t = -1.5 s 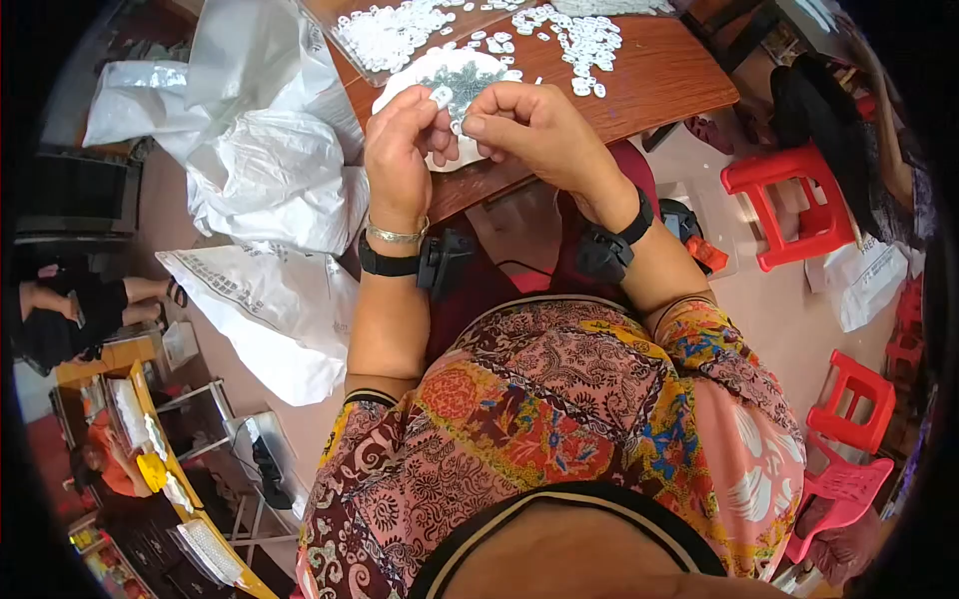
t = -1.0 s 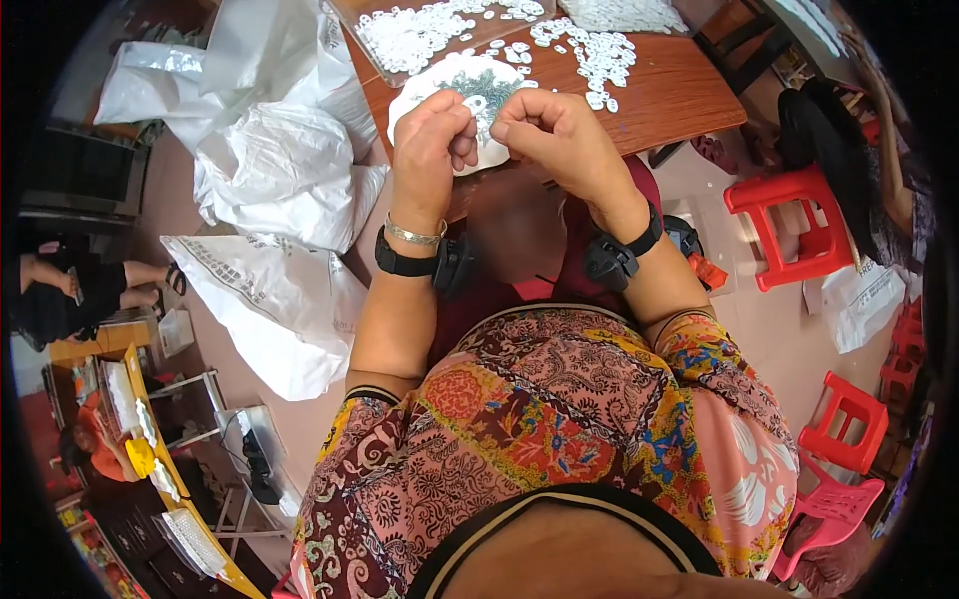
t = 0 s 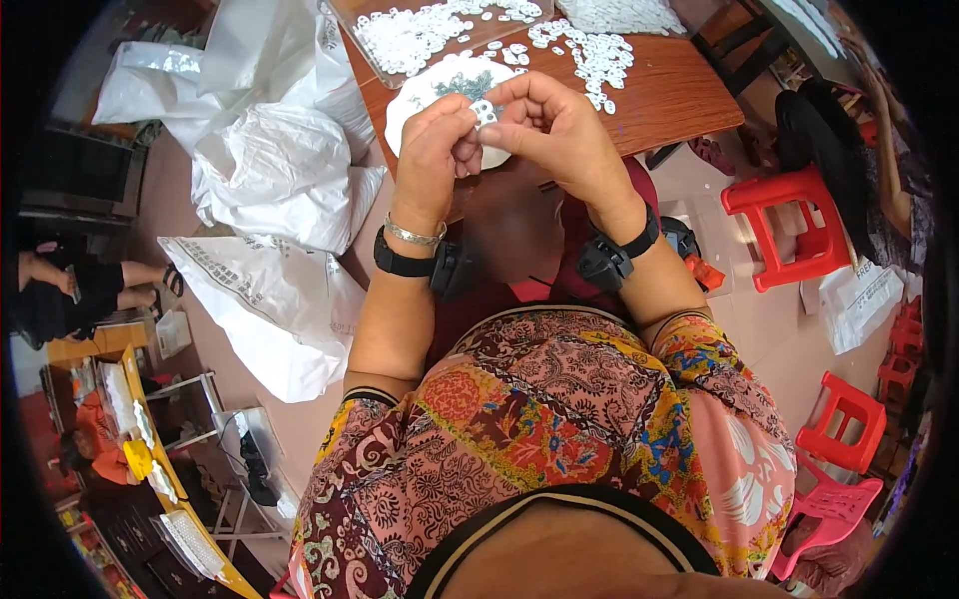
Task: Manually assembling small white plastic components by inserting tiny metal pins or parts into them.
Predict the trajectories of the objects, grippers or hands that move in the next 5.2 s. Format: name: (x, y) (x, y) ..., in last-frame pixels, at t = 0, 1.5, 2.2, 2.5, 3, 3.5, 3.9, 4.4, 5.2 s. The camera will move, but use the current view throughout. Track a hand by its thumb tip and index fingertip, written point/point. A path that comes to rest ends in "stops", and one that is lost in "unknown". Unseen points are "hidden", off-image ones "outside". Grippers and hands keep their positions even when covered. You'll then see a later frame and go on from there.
left hand: (465, 110)/(473, 137) (474, 110)/(476, 145) (417, 97)/(431, 126) (418, 96)/(431, 125) (416, 103)/(429, 127) (416, 105)/(429, 129) (407, 104)/(421, 127) (383, 109)/(395, 130) (397, 114)/(409, 133)
right hand: (486, 131)/(487, 113) (491, 136)/(487, 112) outside (581, 66)/(576, 56) (590, 93)/(589, 87) (557, 102)/(556, 95) (549, 196)/(557, 185) (526, 187)/(512, 170) (588, 85)/(590, 85)

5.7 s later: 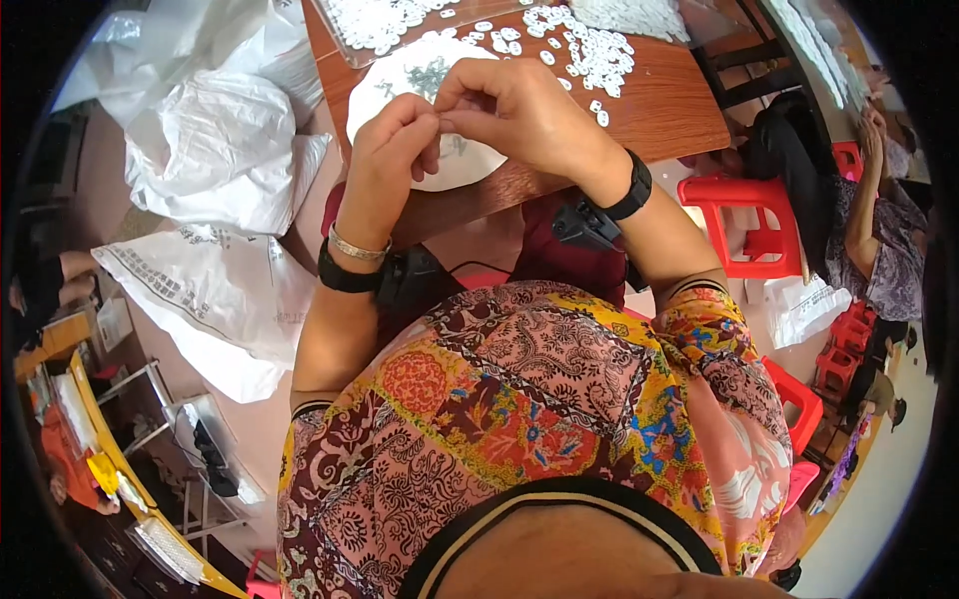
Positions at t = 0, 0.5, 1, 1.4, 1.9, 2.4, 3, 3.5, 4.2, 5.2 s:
white oval plastic piece: (436, 114) (393, 111) (354, 110) (374, 112) (392, 114) (417, 118) (462, 108) (481, 116) (430, 113) (442, 127)
left hand: (428, 117)/(440, 136) (349, 108)/(364, 119) (352, 115)/(359, 128) (372, 117)/(376, 131) (390, 121)/(394, 136) (411, 123)/(416, 138) (456, 110)/(457, 123) (473, 120)/(469, 129) (426, 120)/(429, 135) (439, 132)/(442, 150)
right hand: (449, 119)/(451, 110) (480, 79)/(482, 68) (476, 91)/(472, 89) (451, 117)/(448, 114) (464, 106)/(457, 97) (459, 92)/(460, 96) (467, 94)/(476, 105) (475, 104)/(493, 109) (560, 43)/(563, 39) (541, 47)/(539, 37)

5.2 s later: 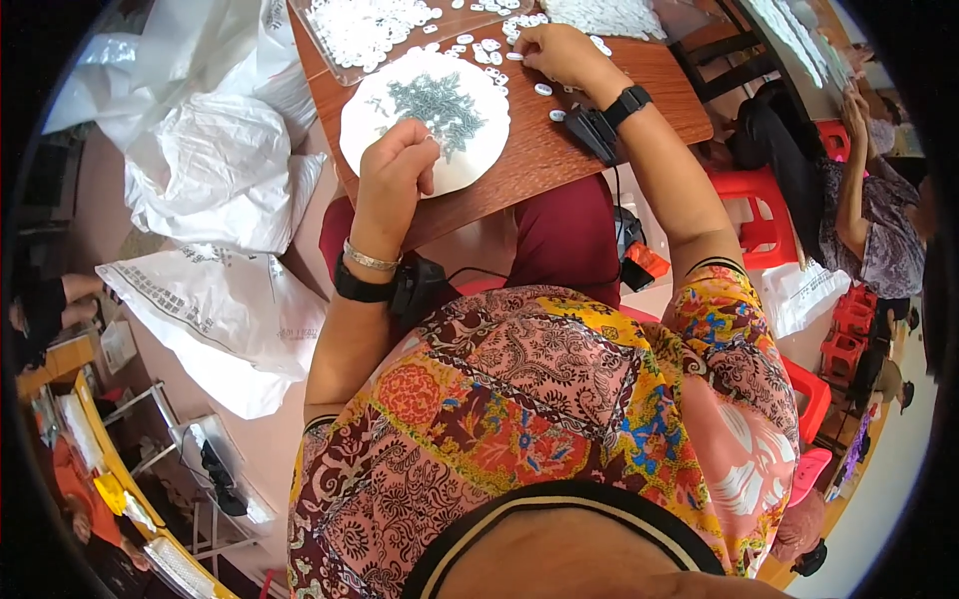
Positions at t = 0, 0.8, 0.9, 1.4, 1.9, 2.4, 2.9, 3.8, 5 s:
white oval plastic piece: (430, 138) (435, 139) (437, 139) (443, 117) (467, 118) (475, 121) (480, 121) (483, 139) (480, 141)
white oval plastic piece: (515, 55) (488, 92) (480, 110) (458, 114) (475, 98) (471, 108) (481, 113) (484, 138) (481, 139)
left hand: (427, 143)/(431, 159) (432, 146)/(436, 161) (434, 144)/(438, 159) (430, 116)/(445, 132) (459, 120)/(458, 140) (468, 125)/(468, 143) (469, 119)/(475, 143) (460, 135)/(478, 156) (458, 138)/(476, 156)
right hand: (522, 56)/(519, 47) (497, 91)/(487, 88) (491, 106)/(477, 104) (468, 118)/(455, 115) (483, 92)/(473, 89) (484, 106)/(478, 101) (488, 138)/(479, 109) (484, 150)/(476, 128) (480, 152)/(480, 132)

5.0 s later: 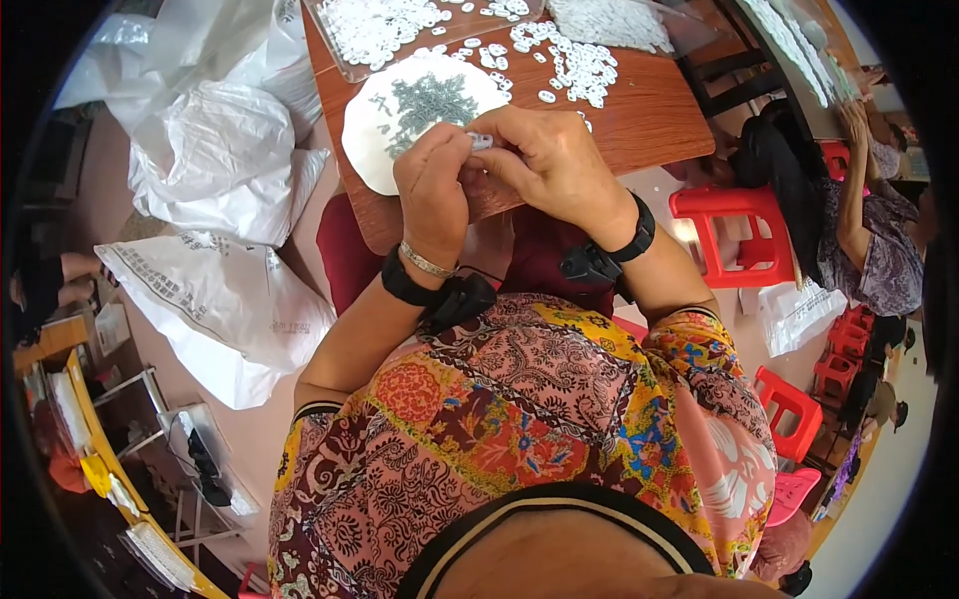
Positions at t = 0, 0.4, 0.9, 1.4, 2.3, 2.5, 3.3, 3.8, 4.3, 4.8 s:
white oval plastic piece: (479, 142) (479, 137) (495, 117) (517, 111) hidden hidden hidden hidden hidden hidden
white oval plastic piece: (481, 141) (481, 136) (497, 116) (518, 109) hidden hidden hidden hidden hidden hidden
white oval plastic piece: hidden hidden hidden hidden hidden (528, 43) (410, 127) (392, 132) (355, 130) (352, 128)
left hand: (458, 138)/(475, 158) (455, 129)/(474, 148) (475, 114)/(496, 129) (487, 108)/(512, 122) (408, 131)/(432, 140) (405, 136)/(427, 146) (391, 124)/(423, 139) (380, 130)/(395, 146) (353, 135)/(363, 148) (350, 133)/(362, 147)
right hand: (479, 154)/(480, 134) (481, 148)/(479, 126) (502, 130)/(495, 105) (523, 118)/(524, 93) (544, 56)/(545, 49) (536, 53)/(539, 49) (429, 120)/(419, 110) (394, 122)/(385, 113) (442, 148)/(437, 144) (432, 153)/(434, 150)

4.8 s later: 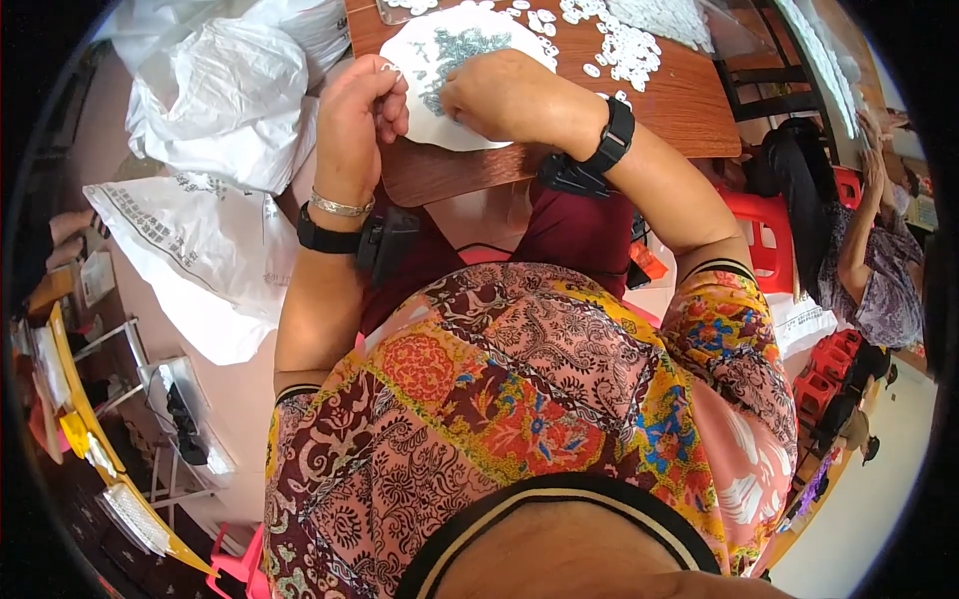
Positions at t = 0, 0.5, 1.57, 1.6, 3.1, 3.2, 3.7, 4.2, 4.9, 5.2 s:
white oval plastic piece: (390, 67) hidden (398, 73) (399, 73) (484, 57) (488, 26) (497, 50) (481, 34) (483, 43) (481, 42)
tiny metal pin: hidden hidden hidden hidden hidden (519, 21) (493, 39) stops
right hand: (464, 108)/(466, 105) (489, 84)/(488, 78) (489, 77)/(484, 74) (489, 74)/(484, 70) (529, 13)/(519, 26) (534, 11)/(522, 23) (501, 30)/(503, 40) (514, 24)/(519, 46) (498, 32)/(495, 42) (502, 32)/(499, 41)

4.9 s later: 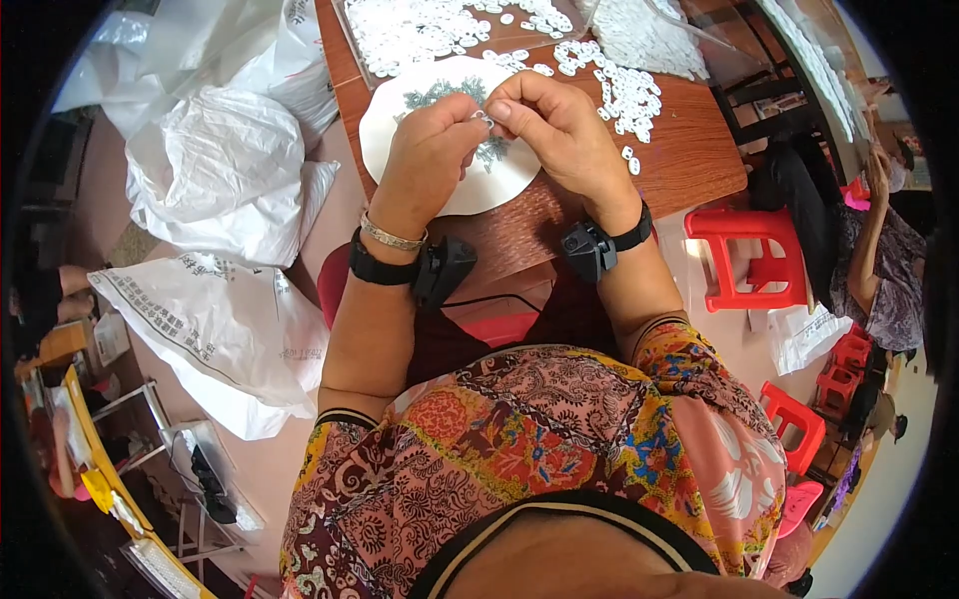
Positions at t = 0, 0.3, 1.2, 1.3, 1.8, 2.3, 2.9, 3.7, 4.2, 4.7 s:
white oval plastic piece: (482, 117) (480, 116) (476, 120) (480, 117) (438, 95) (446, 98) (463, 100) (470, 106) stops
white oval plastic piece: hidden hidden hidden hidden hidden (558, 67) (488, 71) (476, 84) stops
left hand: (479, 123)/(477, 142) (478, 124)/(473, 145) (476, 132)/(473, 148) (474, 126)/(473, 146) (431, 99)/(442, 119) (438, 100)/(449, 118) (461, 104)/(470, 127) (469, 111)/(475, 131) stops
right hand: (497, 106)/(495, 115) (502, 104)/(498, 113) (491, 116)/(497, 120) (503, 105)/(501, 105) (573, 64)/(573, 62) (561, 71)/(566, 63) (507, 73)/(497, 62) (490, 91)/(481, 73) stops

